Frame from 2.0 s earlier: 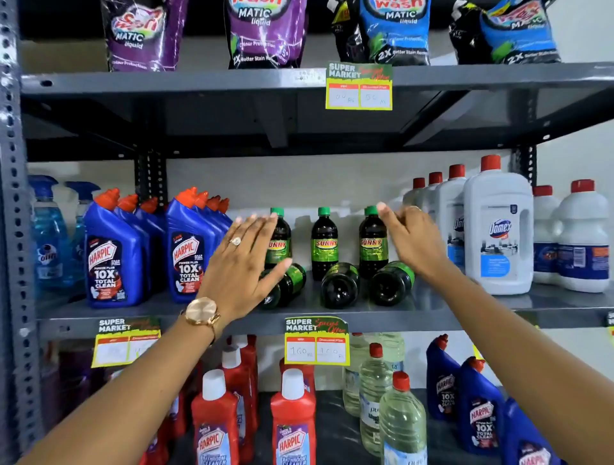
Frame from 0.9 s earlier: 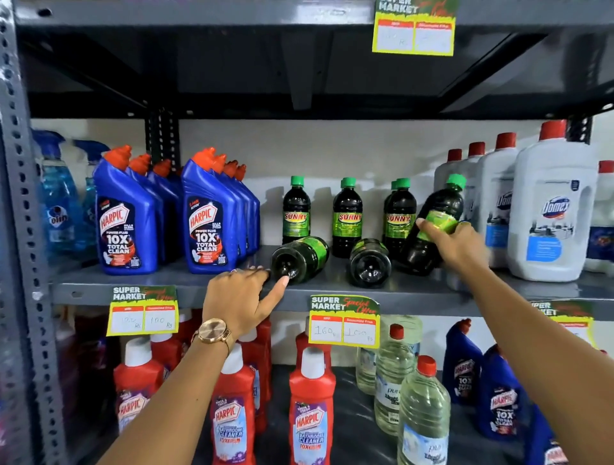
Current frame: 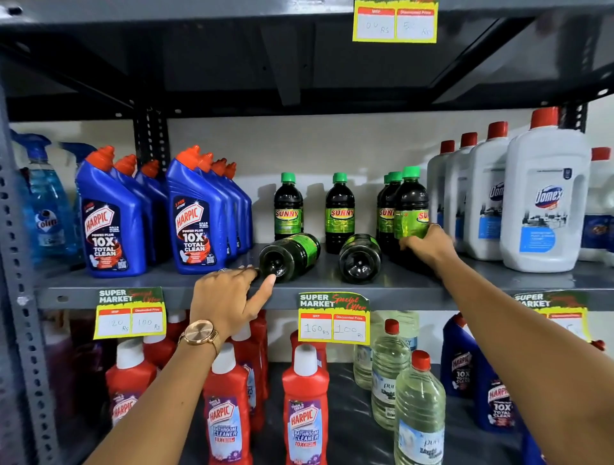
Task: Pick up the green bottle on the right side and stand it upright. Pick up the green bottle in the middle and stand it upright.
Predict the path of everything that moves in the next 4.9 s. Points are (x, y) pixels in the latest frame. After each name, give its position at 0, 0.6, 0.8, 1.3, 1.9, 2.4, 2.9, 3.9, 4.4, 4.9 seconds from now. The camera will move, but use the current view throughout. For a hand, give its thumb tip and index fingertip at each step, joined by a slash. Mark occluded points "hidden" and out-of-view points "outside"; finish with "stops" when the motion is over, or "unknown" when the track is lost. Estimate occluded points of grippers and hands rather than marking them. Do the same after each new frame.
dark Sunny bottle with green cap and label: (360, 257) (360, 257) (360, 257) (360, 257) (355, 258) (342, 218) (345, 218) (342, 218) stops
left hand: (270, 274)/(253, 284) (270, 275)/(254, 286) (270, 275)/(254, 284) (269, 275)/(254, 286) (270, 274)/(252, 288) (269, 274)/(250, 288) (269, 274)/(251, 289) (270, 274)/(253, 287) (270, 274)/(252, 287) (269, 289)/(258, 273)
right hand: (397, 242)/(415, 240) (391, 253)/(421, 239) (387, 253)/(423, 236) (388, 237)/(435, 236) (338, 238)/(354, 259) (321, 235)/(352, 225) (324, 241)/(354, 231) (319, 242)/(350, 236) (326, 252)/(358, 238) (274, 220)/(307, 247)

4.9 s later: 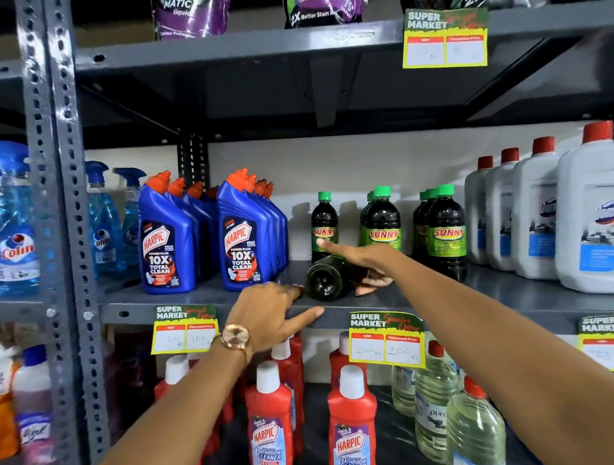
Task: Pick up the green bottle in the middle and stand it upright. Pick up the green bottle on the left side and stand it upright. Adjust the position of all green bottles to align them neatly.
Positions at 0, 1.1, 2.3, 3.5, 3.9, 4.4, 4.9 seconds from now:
dark Sunny bottle with green cap and label: (334, 275) (323, 236) stops
left hand: (321, 308)/(305, 291) (318, 304)/(293, 296) (318, 305)/(294, 299) (342, 277)/(316, 259) stops
right hand: (320, 239)/(348, 265) (307, 258)/(329, 244) (305, 262)/(333, 251) (375, 273)/(394, 256) stops

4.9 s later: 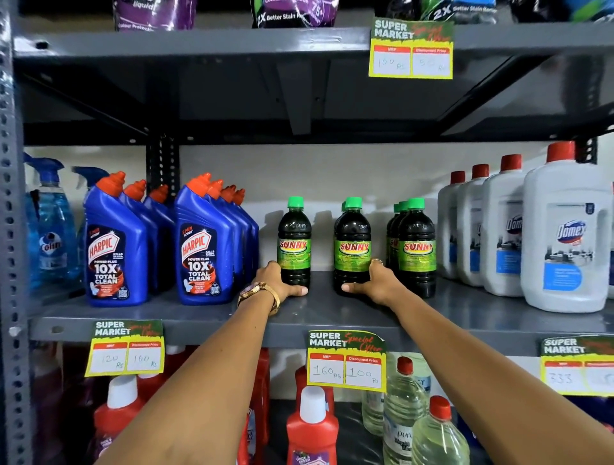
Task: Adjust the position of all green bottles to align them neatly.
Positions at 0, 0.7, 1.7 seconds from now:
left hand: (307, 291)/(283, 274) (393, 311)/(382, 303) (397, 310)/(388, 301)
right hand: (342, 286)/(363, 268) (412, 281)/(441, 280) (407, 286)/(427, 278)

